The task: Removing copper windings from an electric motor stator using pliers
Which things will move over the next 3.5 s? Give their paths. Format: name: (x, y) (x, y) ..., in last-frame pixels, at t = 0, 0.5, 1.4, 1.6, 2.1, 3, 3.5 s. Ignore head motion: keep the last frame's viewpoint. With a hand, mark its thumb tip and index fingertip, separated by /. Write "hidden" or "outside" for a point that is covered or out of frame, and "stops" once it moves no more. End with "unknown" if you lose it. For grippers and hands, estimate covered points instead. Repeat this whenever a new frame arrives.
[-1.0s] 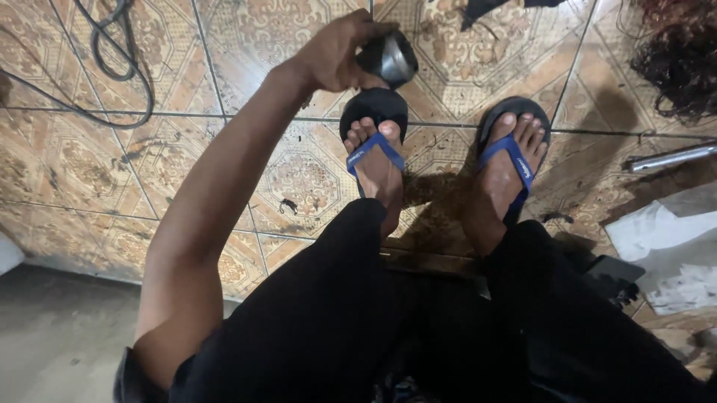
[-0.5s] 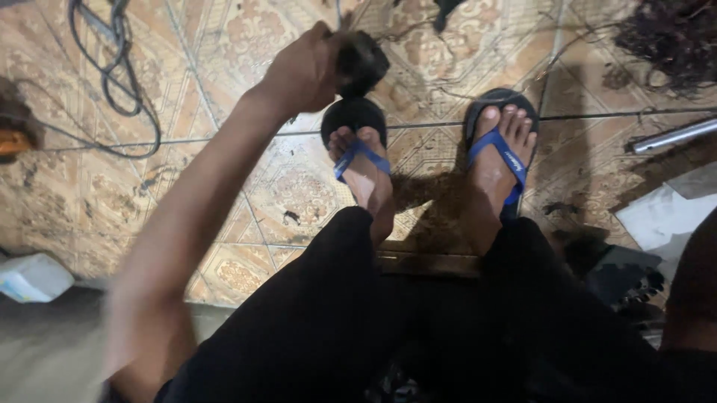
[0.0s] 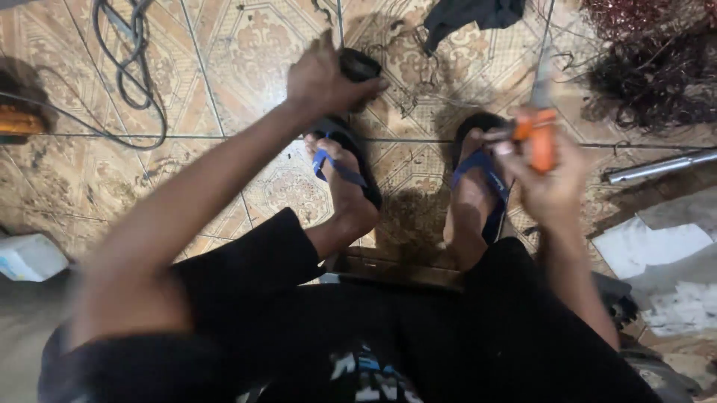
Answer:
small dark cylindrical motor stator: (357, 67) (417, 80) (413, 58) (394, 66) (406, 32) outside outside
orange-handled pliers: (538, 125) (544, 146) (557, 102) (511, 106) (528, 107) (541, 161) (541, 161)
left hand: (381, 88)/(334, 35) (447, 110)/(405, 47) (421, 88)/(413, 24) (394, 98)/(398, 40) (383, 71)/(400, 52) (401, 255)/(406, 213) (332, 162)/(355, 172)
right hand: (506, 139)/(519, 117) (487, 161)/(509, 160) (516, 103)/(537, 97) (483, 110)/(491, 98) (519, 120)/(520, 108) outside unknown

